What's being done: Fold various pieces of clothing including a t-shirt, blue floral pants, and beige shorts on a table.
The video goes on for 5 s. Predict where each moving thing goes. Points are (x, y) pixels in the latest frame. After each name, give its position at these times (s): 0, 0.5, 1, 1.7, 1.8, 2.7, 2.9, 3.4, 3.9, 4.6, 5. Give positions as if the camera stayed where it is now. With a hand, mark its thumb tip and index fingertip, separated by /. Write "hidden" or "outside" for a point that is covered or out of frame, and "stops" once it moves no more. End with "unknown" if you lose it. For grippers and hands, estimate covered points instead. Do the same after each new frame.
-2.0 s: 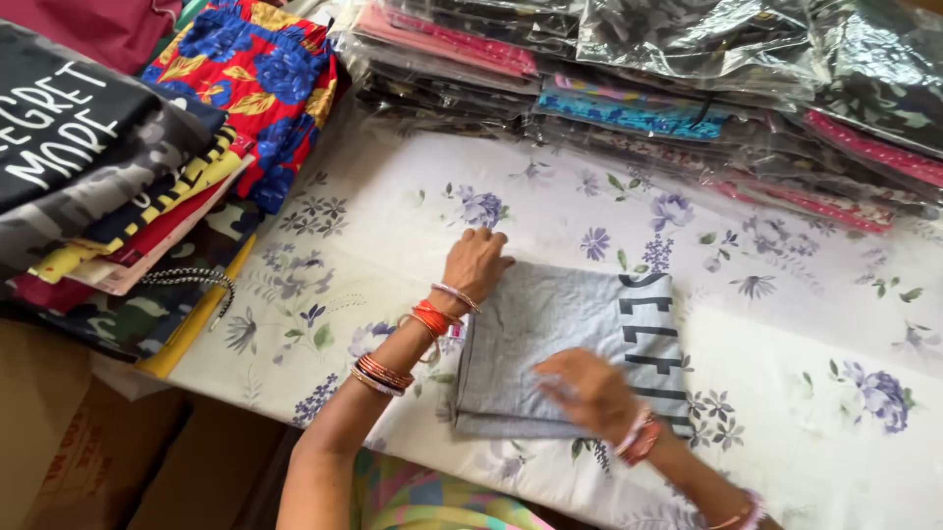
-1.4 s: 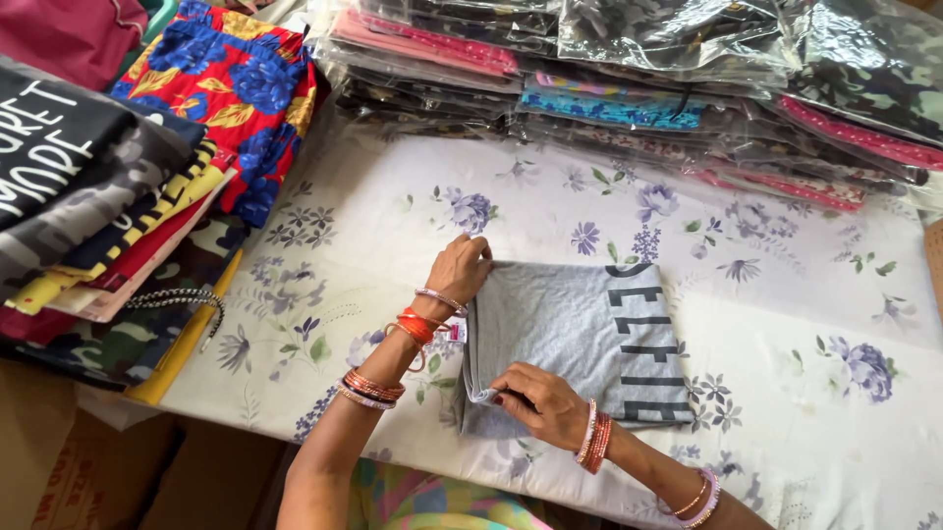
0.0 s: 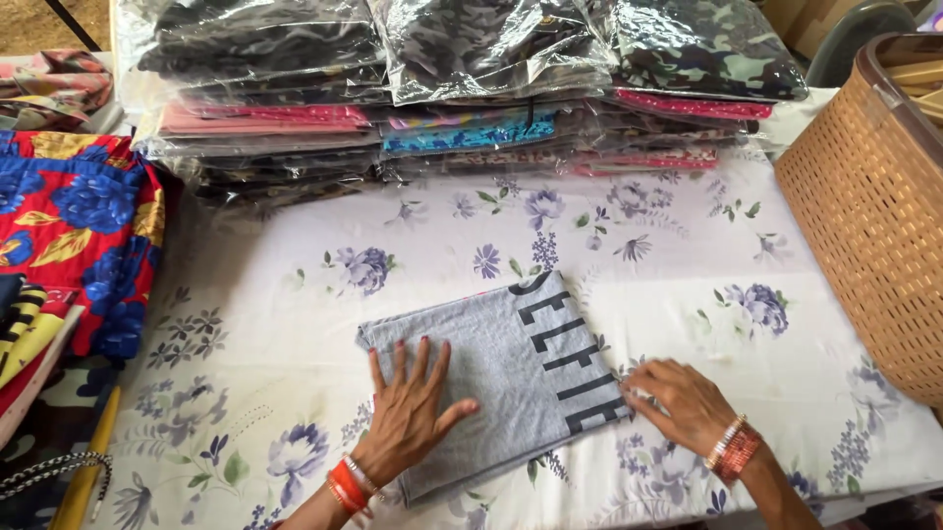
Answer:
grey printed t-shirt: (494, 383) (496, 390) (487, 380) (493, 379) (486, 377) (494, 398) (484, 374) (491, 375) (483, 369) (486, 365) (480, 362)
left hand: (476, 416)/(450, 344) (457, 375)/(422, 319) (463, 378)/(423, 318) (438, 502)/(437, 458) (427, 499)/(428, 468) (370, 310)/(376, 295) (376, 300)/(381, 285) (475, 341)/(442, 297) (419, 331)/(383, 302) (378, 288)/(369, 283) (364, 293)/(364, 262)
right hand: (628, 399)/(622, 384) (525, 328)/(530, 284) (527, 327)/(541, 280) (589, 404)/(591, 344) (579, 420)/(576, 357) (613, 322)/(614, 326) (573, 296)/(576, 290) (509, 343)/(515, 292) (545, 312)/(559, 266) (551, 308)/(563, 263) (537, 316)/(557, 265)

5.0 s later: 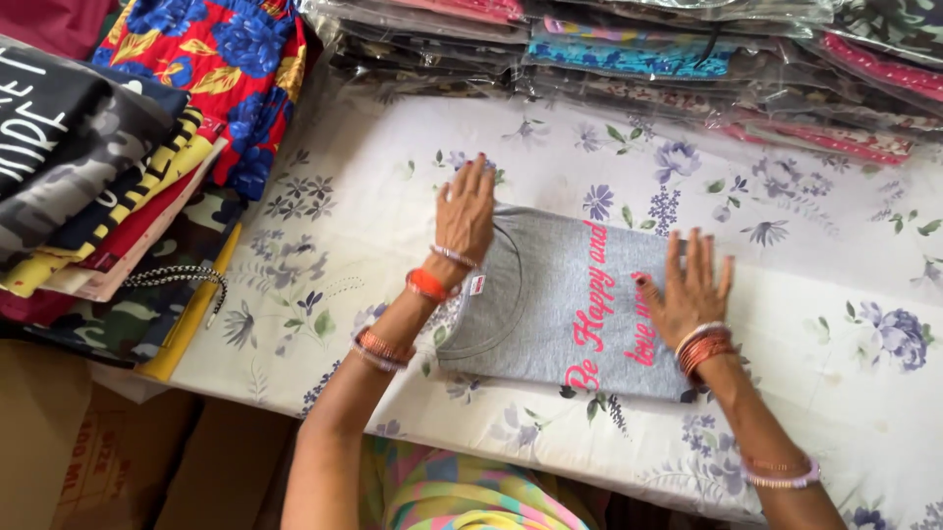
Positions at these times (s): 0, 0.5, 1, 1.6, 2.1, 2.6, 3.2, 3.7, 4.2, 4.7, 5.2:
left hand: (474, 202)/(484, 171) (526, 361)/(532, 299) (584, 292)/(576, 232) (483, 210)/(474, 203) (477, 204)/(473, 184) (538, 246)/(515, 196) (586, 293)/(589, 239) (672, 398)/(663, 386) (672, 384)/(666, 377) (670, 384)/(666, 377) (673, 410)/(671, 391)
right hand: (640, 276)/(681, 232) (630, 397)/(649, 337) (598, 313)/(626, 254) (625, 289)/(656, 245) (628, 286)/(658, 242) (623, 287)/(648, 242) (673, 375)/(700, 334) (673, 423)/(703, 402) (685, 420)/(678, 397) (701, 415)/(692, 401) (702, 436)/(698, 424)

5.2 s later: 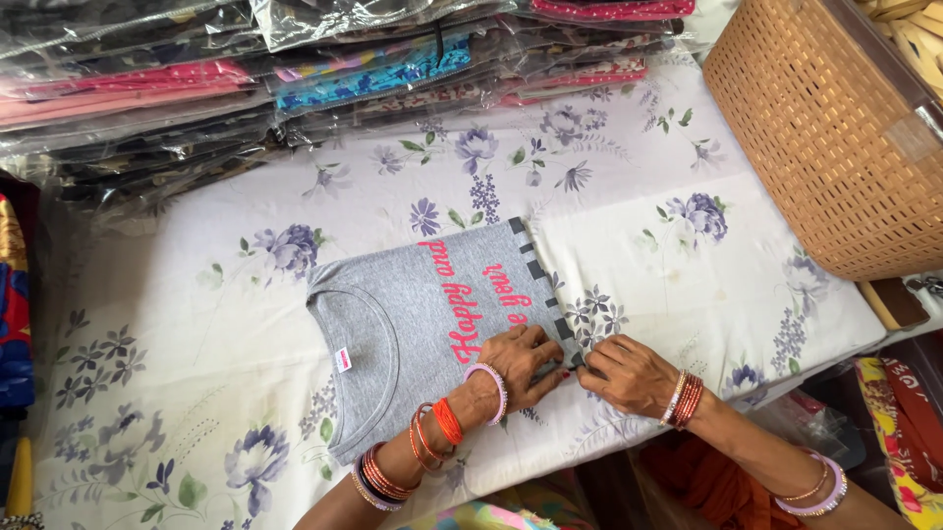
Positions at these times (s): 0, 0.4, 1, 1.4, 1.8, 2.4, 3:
grey printed t-shirt: (436, 327) (429, 324) (436, 336) (426, 337) (413, 341) (401, 338) outside
left hand: (561, 377)/(554, 359) (529, 346)/(529, 307) (532, 381)/(526, 324) (574, 435)/(583, 419) (555, 372)/(568, 358) (300, 364)/(329, 339) outside
right hand: (596, 382)/(588, 374) (560, 351)/(543, 308) (562, 337)/(561, 296) (516, 304)/(522, 280) (499, 286)/(482, 240) (491, 291)/(466, 222) (137, 339)/(78, 237)

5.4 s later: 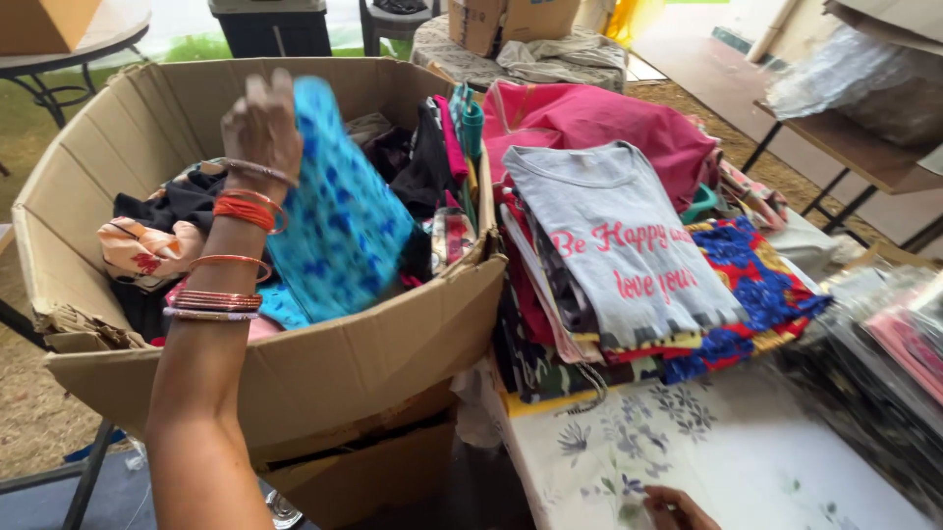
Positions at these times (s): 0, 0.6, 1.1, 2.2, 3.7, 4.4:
blue floral pants: (336, 221) (574, 432) outside outside outside outside
left hand: (282, 110)/(279, 92) (924, 339)/(940, 323) outside (577, 462)/(593, 448) (517, 512)/(531, 524) outside/(611, 523)
right hand: (661, 505)/(655, 490) outside/(727, 497) outside outside unknown

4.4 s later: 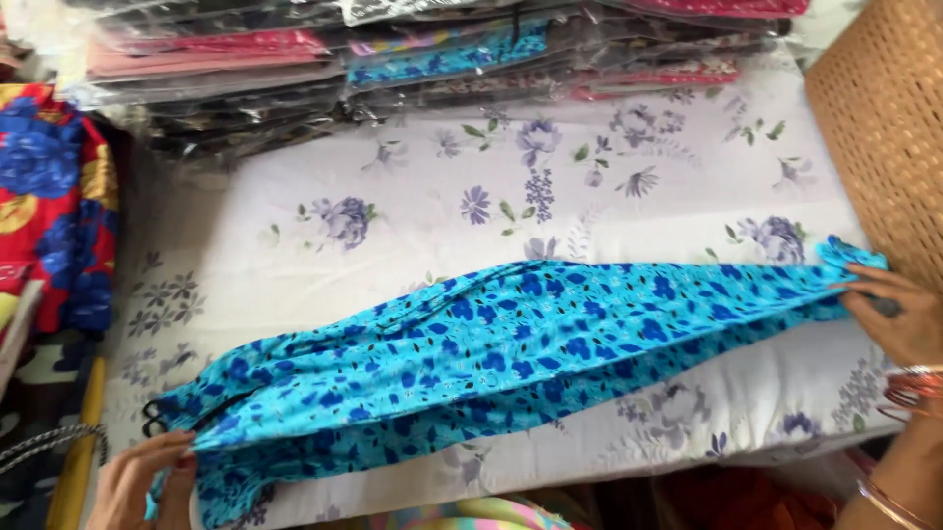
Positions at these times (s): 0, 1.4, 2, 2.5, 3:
blue floral pants: (494, 353) (443, 278) (452, 306) (456, 328) (448, 306)
right hand: (844, 297)/(841, 288) (741, 204)/(700, 190) (868, 241)/(870, 230) (873, 303)/(869, 286) (705, 189)/(716, 182)

